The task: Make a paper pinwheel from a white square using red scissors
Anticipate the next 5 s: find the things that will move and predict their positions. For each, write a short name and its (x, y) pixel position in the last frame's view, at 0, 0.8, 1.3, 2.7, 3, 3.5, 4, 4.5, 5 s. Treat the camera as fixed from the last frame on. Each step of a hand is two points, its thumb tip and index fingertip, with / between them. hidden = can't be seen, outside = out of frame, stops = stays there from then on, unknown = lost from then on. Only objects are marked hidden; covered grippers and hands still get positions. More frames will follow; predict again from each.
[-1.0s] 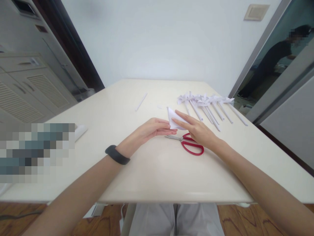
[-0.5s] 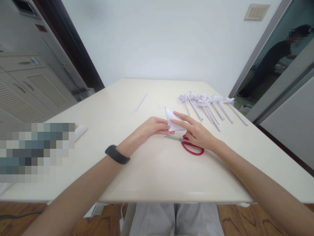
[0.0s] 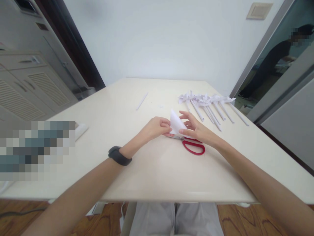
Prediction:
white folded paper square: (177, 124) (184, 123) (185, 122) (185, 121) (185, 122) (184, 124) (183, 128) stops
left hand: (174, 131)/(175, 130) (180, 132)/(179, 135) (180, 134)/(178, 134) (179, 133)/(178, 133) (179, 133)/(178, 132) (177, 131)/(175, 132) (174, 130)/(173, 131) (174, 128)/(172, 129) (172, 127)/(171, 129)
right hand: (181, 131)/(180, 113) (181, 129)/(182, 124) (181, 129)/(181, 123) (181, 129)/(181, 121) (180, 129)/(180, 121) (182, 125)/(182, 122) (184, 129)/(181, 129) (184, 128)/(183, 130) (184, 128)/(186, 131)

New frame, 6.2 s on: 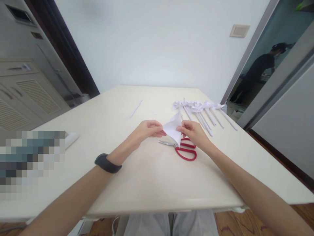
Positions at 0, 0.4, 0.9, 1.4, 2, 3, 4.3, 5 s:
white folded paper square: (173, 128) (172, 129) (170, 131) (169, 128) (170, 128) (170, 128) (180, 121) (179, 123)
left hand: (165, 128)/(165, 130) (165, 126)/(164, 129) (163, 125)/(164, 127) (172, 135)/(177, 133) (174, 138)/(177, 134) (175, 138)/(177, 134) (174, 134)/(176, 136) (174, 134)/(170, 147)
right hand: (177, 128)/(182, 134) (176, 130)/(180, 135) (172, 136)/(180, 144) (173, 133)/(178, 143) (172, 134)/(175, 143) (172, 134)/(177, 143) (177, 128)/(180, 140) (175, 132)/(179, 147)

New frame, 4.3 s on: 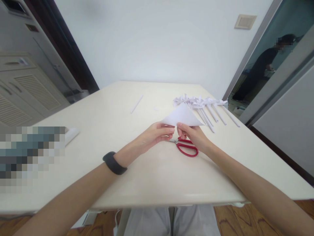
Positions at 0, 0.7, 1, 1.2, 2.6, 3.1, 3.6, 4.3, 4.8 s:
left hand: (176, 129)/(178, 132) (176, 130)/(172, 142) (176, 131)/(172, 144) (176, 131)/(171, 145) (176, 129)/(177, 141) (176, 130)/(176, 142) stops
right hand: (179, 123)/(182, 136) (177, 127)/(181, 143) (178, 129)/(181, 145) (177, 129)/(182, 146) (177, 126)/(185, 141) (177, 126)/(185, 142) (177, 127)/(186, 140) (177, 127)/(183, 143) (177, 128)/(183, 144)

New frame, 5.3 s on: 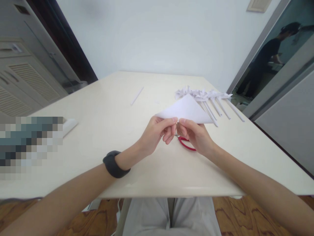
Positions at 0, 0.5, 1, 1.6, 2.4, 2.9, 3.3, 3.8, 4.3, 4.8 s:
white folded paper square: (186, 110) (178, 104) (177, 107) (171, 111) (164, 105) (173, 114) (172, 108) (172, 108) (169, 111) (169, 112)
left hand: (178, 119)/(175, 136) (172, 113)/(166, 130) (176, 117)/(170, 133) (178, 121)/(172, 137) (172, 113)/(169, 130) (176, 125)/(165, 136) (168, 112)/(158, 124) (167, 112)/(157, 123) (158, 105)/(149, 117) (153, 103)/(146, 113)
right hand: (181, 120)/(188, 137) (187, 113)/(195, 129) (185, 116)/(191, 133) (180, 120)/(186, 137) (193, 109)/(202, 124) (181, 113)/(177, 125) (175, 127)/(176, 134) stops

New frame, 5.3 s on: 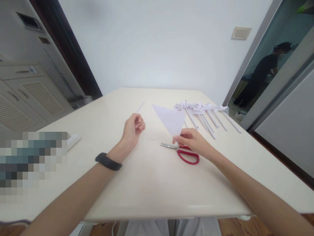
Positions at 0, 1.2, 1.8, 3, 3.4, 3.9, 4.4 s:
white folded paper square: (172, 119) (177, 133) (171, 129) (171, 133) (172, 129) (178, 124) (179, 125)
left hand: (142, 115)/(139, 123) (172, 132)/(167, 140) (171, 130)/(173, 126) (171, 130)/(172, 127) (166, 124)/(168, 124) (171, 131)/(175, 132) (174, 144)/(177, 136)
right hand: (175, 138)/(175, 145) (187, 121)/(185, 137) (179, 133)/(184, 139) (179, 131)/(181, 134) (182, 129)/(183, 132) (192, 123)/(187, 123) (193, 123)/(187, 123)

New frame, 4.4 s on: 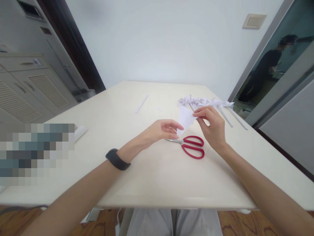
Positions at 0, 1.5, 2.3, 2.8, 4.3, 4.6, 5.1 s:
white folded paper square: (185, 119) (178, 121) (180, 121) (179, 125) (177, 122) (175, 124) (175, 125)
left hand: (181, 138)/(183, 130) (182, 136)/(186, 130) (183, 146)/(188, 133) (178, 132)/(182, 124) (175, 124)/(175, 119) (178, 126)/(180, 121) (178, 126)/(179, 121)
right hand: (200, 118)/(194, 118) (184, 127)/(187, 133) (185, 125)/(189, 134) (187, 124)/(189, 137) (189, 123)/(186, 125) (186, 126)/(185, 129) (185, 125)/(186, 133)

